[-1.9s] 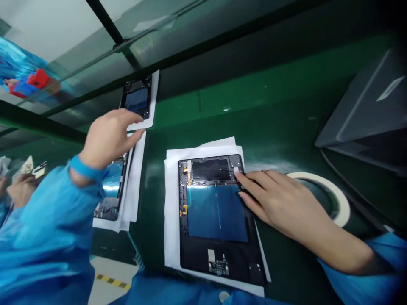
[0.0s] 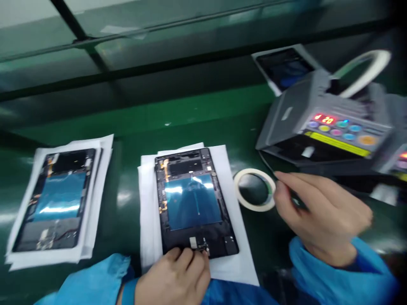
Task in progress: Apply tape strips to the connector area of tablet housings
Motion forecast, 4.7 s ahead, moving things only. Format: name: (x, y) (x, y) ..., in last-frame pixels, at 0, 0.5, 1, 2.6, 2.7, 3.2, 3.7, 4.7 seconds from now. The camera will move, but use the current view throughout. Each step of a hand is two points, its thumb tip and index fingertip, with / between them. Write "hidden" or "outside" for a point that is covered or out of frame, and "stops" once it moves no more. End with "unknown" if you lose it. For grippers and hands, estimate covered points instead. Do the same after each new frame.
black tablet housing with blue battery: (194, 203) (194, 209) (195, 216) stops
white tape strip: hidden hidden (209, 190) hidden hidden (167, 166) stops
white tape strip: (308, 152) (308, 152) (308, 152) (308, 152) (308, 152) (308, 152) (272, 159) (213, 171)

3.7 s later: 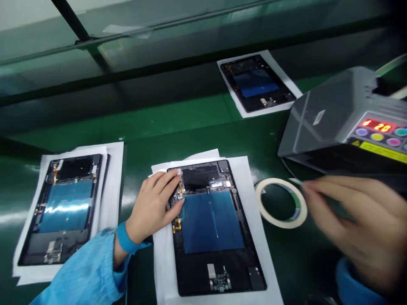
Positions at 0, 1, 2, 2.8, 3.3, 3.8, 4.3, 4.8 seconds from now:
white tape strip: (302, 168) (231, 180) hidden (226, 181) (228, 180) (227, 180) (226, 180) (229, 179)
left hand: (179, 199)/(181, 177) (231, 183)/(227, 186) (223, 183)/(224, 187) (222, 184)/(220, 188) (223, 182)/(219, 188) stops

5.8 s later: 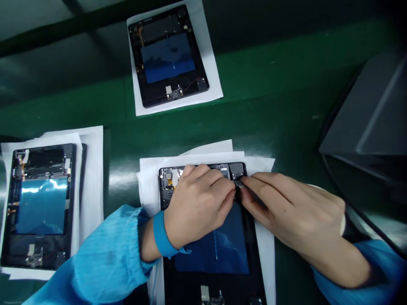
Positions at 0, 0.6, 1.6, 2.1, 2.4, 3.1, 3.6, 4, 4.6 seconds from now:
white tape strip: (238, 183) hidden (242, 198) stops
left hand: (234, 189)/(228, 195) (233, 196)/(225, 198) (228, 206)/(228, 204) (137, 261)/(143, 228) (142, 258)/(145, 225) (145, 269)/(150, 224) (230, 216)/(225, 206) (234, 190)/(234, 194) (231, 183)/(232, 188)
right hand: (244, 187)/(245, 181) (241, 202)/(240, 196) (248, 214)/(243, 200) (249, 216)/(243, 203) (247, 215)/(247, 202) (247, 217)/(242, 204) (248, 218)/(253, 213) (254, 219)/(258, 222) (252, 220)/(255, 220)

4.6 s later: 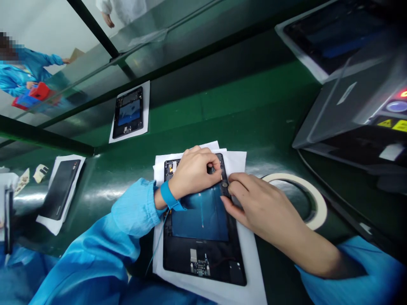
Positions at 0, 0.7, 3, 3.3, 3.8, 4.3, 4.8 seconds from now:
white tape strip: (391, 152) hidden (342, 163) (204, 184) (195, 174) (223, 174) (223, 172)
left hand: (216, 170)/(217, 173) (143, 196)/(147, 183) unknown
right hand: (228, 194)/(232, 196) (226, 197)/(233, 195) (344, 175)/(349, 168) (206, 185)/(203, 183) (198, 174)/(191, 168) (226, 175)/(222, 170) (227, 172)/(225, 169)

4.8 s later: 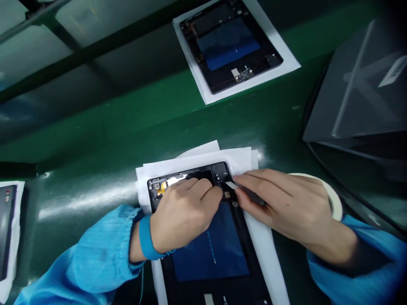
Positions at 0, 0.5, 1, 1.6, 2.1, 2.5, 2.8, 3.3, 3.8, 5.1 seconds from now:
white tape strip: (231, 185) (230, 186) (227, 184) (225, 184) (222, 186) (222, 185) (222, 185) (222, 185) (220, 188) (220, 182)
left hand: (217, 195)/(215, 199) (218, 192)/(216, 198) (219, 193)/(216, 198) (219, 193)/(216, 198) (219, 194)/(214, 199) (217, 196)/(212, 202) (217, 195)/(212, 200) (218, 195)/(214, 200) (215, 197)/(212, 199) (215, 186)/(213, 189)
right hand: (239, 186)/(235, 182) (237, 188)/(235, 182) (233, 186)/(233, 180) (232, 186)/(231, 182) (232, 189)/(226, 186) (231, 196)/(225, 191) (234, 200)/(222, 187) (240, 207)/(222, 193) (230, 206)/(222, 196) unknown

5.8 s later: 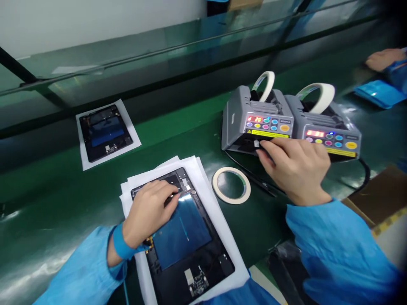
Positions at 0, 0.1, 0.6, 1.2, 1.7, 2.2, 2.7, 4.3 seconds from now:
black tablet housing with blue battery: (181, 236) (181, 236) (181, 236) (181, 236) (181, 236) (181, 236) (181, 236) (64, 300)
white protective sheet: (184, 237) (184, 237) (184, 237) (184, 237) (184, 237) (184, 237) (184, 237) (76, 299)
white tape strip: (257, 144) (255, 144) (173, 191) (280, 137) (278, 134) hidden hidden hidden
white tape strip: (309, 157) (309, 157) (309, 157) (309, 157) (309, 157) (193, 201) (141, 197) hidden
left hand: (174, 194)/(176, 194) (162, 204)/(164, 201) (144, 216)/(145, 204) (139, 209)/(144, 198) (139, 203)/(143, 194) (143, 214)/(144, 202) (147, 219)/(146, 205) outside/(37, 299)
right hand: (259, 151)/(262, 145) (258, 152)/(262, 150) (170, 194)/(166, 192) (278, 147)/(281, 139) (312, 170)/(322, 156) (199, 204)/(196, 201) (151, 195)/(147, 193) unknown

